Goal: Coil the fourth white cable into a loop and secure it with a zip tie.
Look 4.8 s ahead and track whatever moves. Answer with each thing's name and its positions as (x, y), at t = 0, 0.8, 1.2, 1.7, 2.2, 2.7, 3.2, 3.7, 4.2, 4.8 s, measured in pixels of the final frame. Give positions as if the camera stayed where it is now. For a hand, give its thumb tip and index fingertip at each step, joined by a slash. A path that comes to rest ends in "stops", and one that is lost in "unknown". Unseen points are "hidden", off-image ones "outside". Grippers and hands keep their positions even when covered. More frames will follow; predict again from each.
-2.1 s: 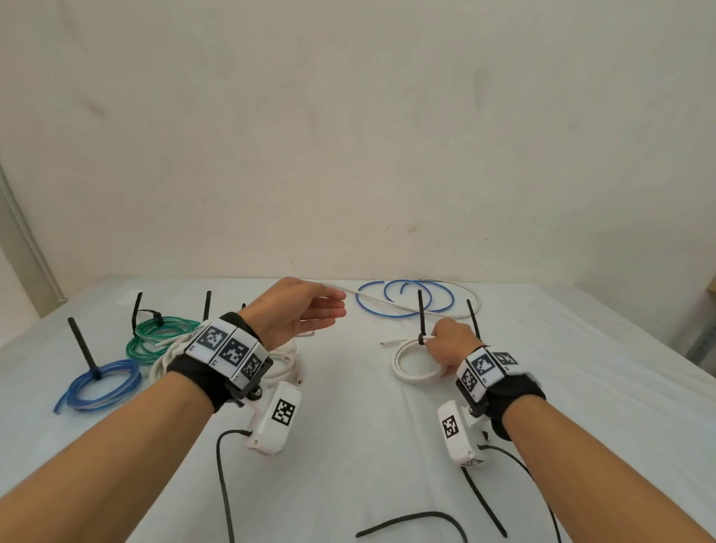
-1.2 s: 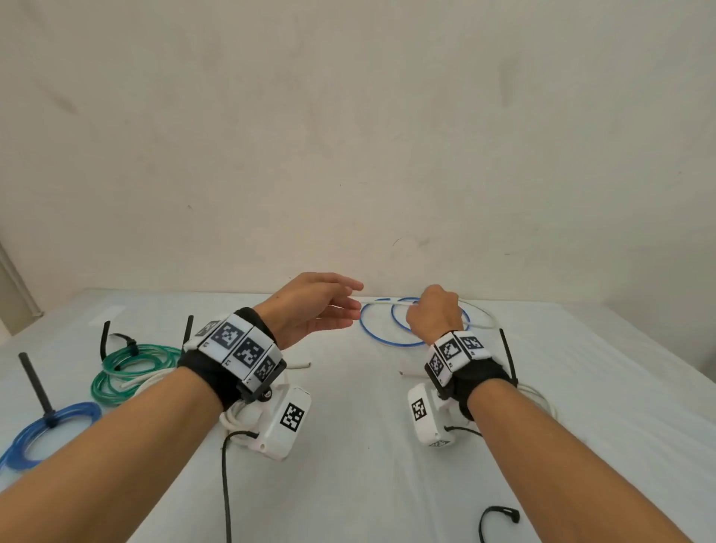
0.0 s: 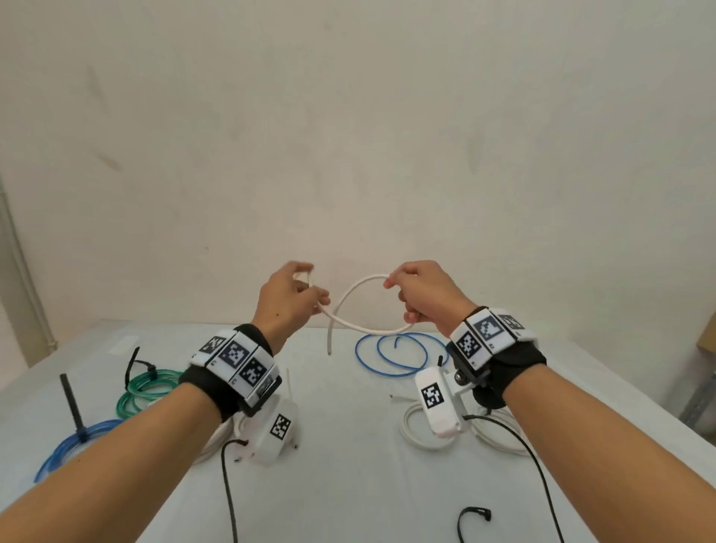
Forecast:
white cable: (364, 325) (346, 313) (331, 327) (316, 309) (313, 306) (316, 300) (315, 312) (315, 299) (304, 293) (311, 282)
left hand: (313, 295)/(314, 273) (317, 265)/(338, 269) (328, 262)/(340, 296) (292, 283)/(322, 294) (299, 269)/(316, 269) (304, 255)/(311, 255) (321, 260)/(316, 297) (305, 253)/(291, 276) (296, 246)/(284, 255) (305, 281)/(307, 279)
right hand: (400, 280)/(386, 288) (355, 277)/(352, 291) (342, 270)/(339, 275) (362, 289)/(369, 297) (330, 281)/(334, 306) (328, 284)/(326, 309) (350, 266)/(349, 288) (344, 285)/(340, 312) (323, 324)/(312, 320) (325, 311)/(315, 311)

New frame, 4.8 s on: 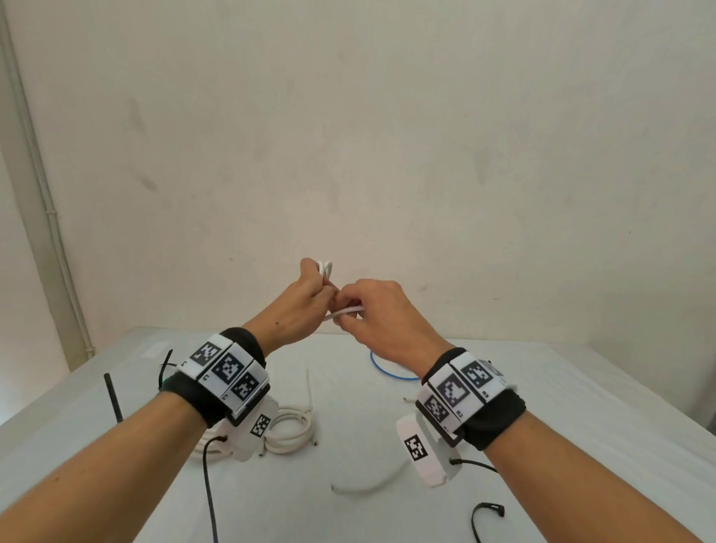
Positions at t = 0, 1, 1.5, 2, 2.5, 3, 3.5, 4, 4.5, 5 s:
white cable: (329, 287) (330, 305) (335, 305) (335, 301) (321, 293) (307, 287) (303, 294) (337, 293) (338, 320) (329, 323)
left hand: (323, 286)/(325, 284) (325, 254)/(311, 291) (329, 254)/(325, 291) (331, 239)/(333, 285) (308, 250)/(288, 273) (297, 253)/(287, 251) (297, 269)/(310, 268) (334, 295)/(341, 317) (329, 282)/(343, 308) (326, 288)/(320, 308)
right hand: (342, 313)/(333, 313) (340, 294)/(332, 287) (348, 244)/(352, 291) (344, 248)/(351, 286) (354, 283)/(336, 295) (363, 341)/(339, 311) (331, 328)/(329, 332) (327, 278)/(335, 297) (342, 257)/(345, 285) (351, 293)/(333, 296)

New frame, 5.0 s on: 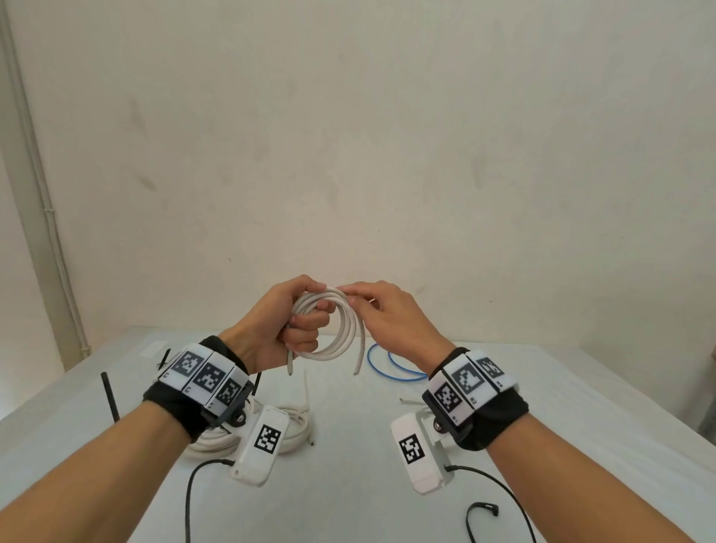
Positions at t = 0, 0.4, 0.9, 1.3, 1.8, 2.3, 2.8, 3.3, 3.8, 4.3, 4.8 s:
white cable: (328, 324) (318, 315) (332, 307) (341, 314) (337, 321) (327, 325) (338, 319) (356, 303) (363, 304) stops
left hand: (325, 289)/(320, 308) (310, 281)/(305, 300) (318, 269)/(316, 292) (332, 278)/(328, 302) (331, 274)/(332, 300) (315, 278)/(307, 303) (318, 267)/(314, 301) (344, 288)/(350, 316) (360, 317)/(359, 343) (364, 324)/(358, 338) (367, 318)/(361, 346)
right hand: (350, 294)/(332, 297) (352, 315)/(340, 320) (365, 305)/(360, 309) (383, 286)/(380, 292) (372, 325)/(368, 329) (353, 335)/(344, 346) (356, 288)/(337, 306) (380, 281)/(376, 296) (383, 282)/(383, 298) (386, 283)/(386, 299) (389, 287)/(388, 304)

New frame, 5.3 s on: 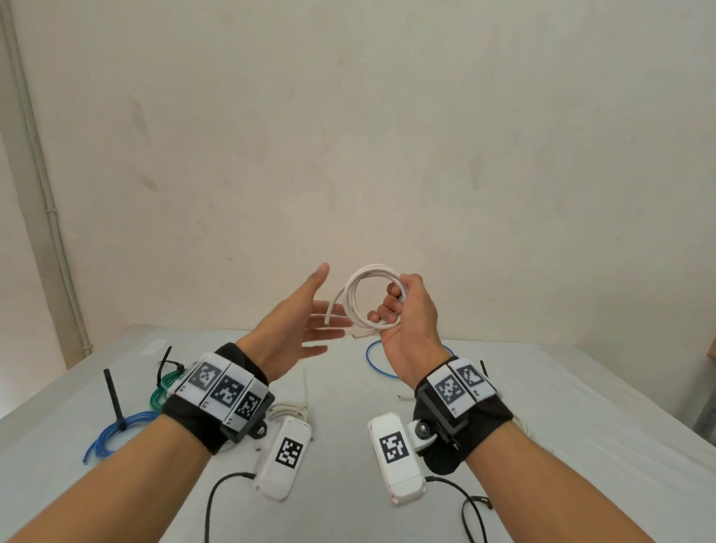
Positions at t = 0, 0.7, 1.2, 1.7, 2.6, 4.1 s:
white cable: (374, 297) (363, 310) (373, 317) (362, 339) (353, 359) (372, 397)
black zip tie: (463, 514) (463, 514) (463, 514) (463, 514) (463, 514) (424, 409)
left hand: (336, 271)/(351, 314) (345, 285)/(363, 301) (354, 286)/(359, 314) (356, 286)/(359, 323) (354, 321)/(341, 337) (365, 355)/(361, 379)
right hand: (398, 281)/(398, 296) (387, 287)/(388, 302) (388, 295)/(389, 311) (362, 297)/(370, 318) (361, 319)/(352, 354) (434, 354)/(432, 338)

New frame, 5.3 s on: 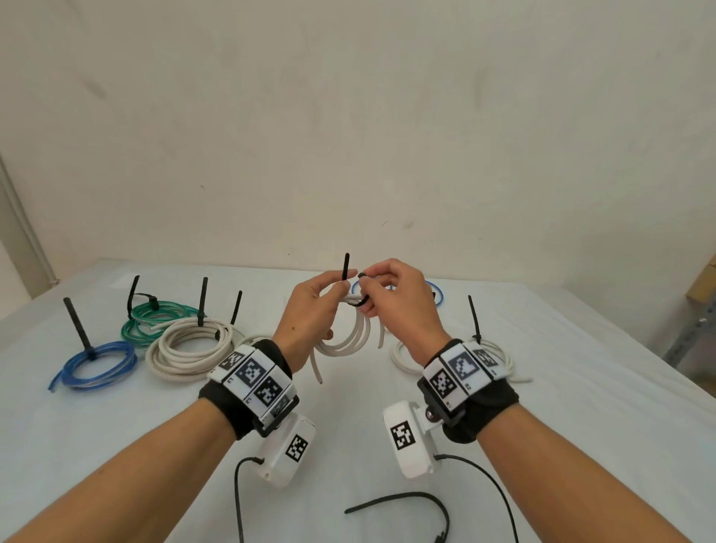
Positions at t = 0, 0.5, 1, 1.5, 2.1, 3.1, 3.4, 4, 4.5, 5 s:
white cable: (345, 327) (349, 335) (345, 342) (339, 350) (335, 345) (338, 345) (343, 340) (336, 323) (327, 312) (345, 312)
black zip tie: (350, 289) (362, 295) (363, 302) (360, 314) (351, 316) (351, 312) (357, 288) (362, 284) (354, 291) (372, 281)
left hand: (344, 282)/(359, 272) (354, 290)/(363, 301) (354, 297)/(356, 311) (352, 304)/(364, 311) (349, 301)/(358, 311) (361, 295)/(352, 305) (353, 294)/(351, 301) (324, 286)/(311, 295) (303, 277)/(303, 291) (320, 284)/(339, 291)
right hand: (365, 279)/(365, 276) (375, 272)/(370, 273) (374, 280)/(368, 280) (369, 294)/(359, 297) (357, 293)/(354, 300) (369, 276)/(371, 284) (368, 261)/(368, 267) (360, 287)/(352, 286) (356, 295)/(346, 293) (372, 300)/(352, 287)

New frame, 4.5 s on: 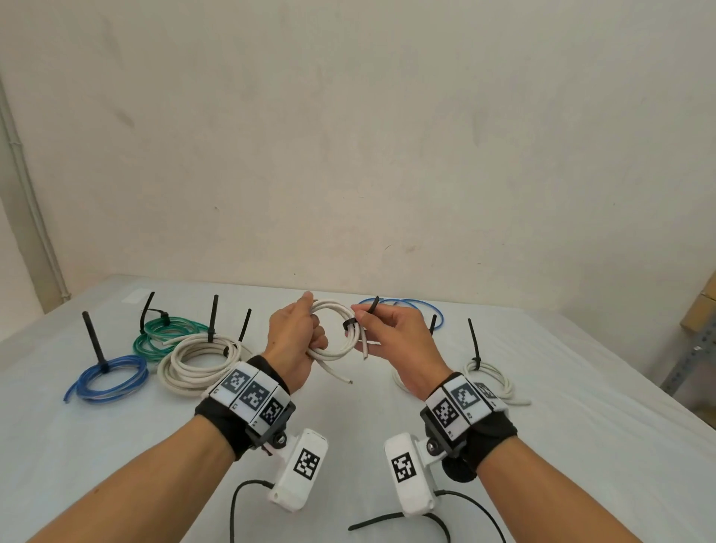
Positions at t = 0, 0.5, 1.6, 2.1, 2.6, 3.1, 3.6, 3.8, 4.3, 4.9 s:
white cable: (333, 331) (351, 332) (344, 339) (346, 350) (347, 358) (364, 351) (357, 352) (354, 354) (360, 353) (349, 328)
black zip tie: (364, 312) (380, 303) (369, 298) (362, 299) (363, 306) (373, 288) (368, 293) (362, 302) (366, 296) (351, 286)
left hand: (311, 298)/(312, 310) (328, 304)/(346, 311) (343, 304)/(353, 321) (356, 302)/(355, 312) (357, 310)/(354, 319) (367, 309)/(369, 309) (361, 318)/(362, 313) (358, 320)/(361, 315) (368, 319)/(363, 315) (349, 299)/(348, 295)
right hand: (362, 316)/(353, 313) (377, 321)/(358, 308) (367, 309)/(346, 312) (363, 291)/(347, 296) (364, 303)/(345, 307) (381, 279)/(364, 285) (372, 285)/(357, 287) (368, 293)/(353, 299) (370, 285)/(357, 292) (358, 319)/(366, 325)

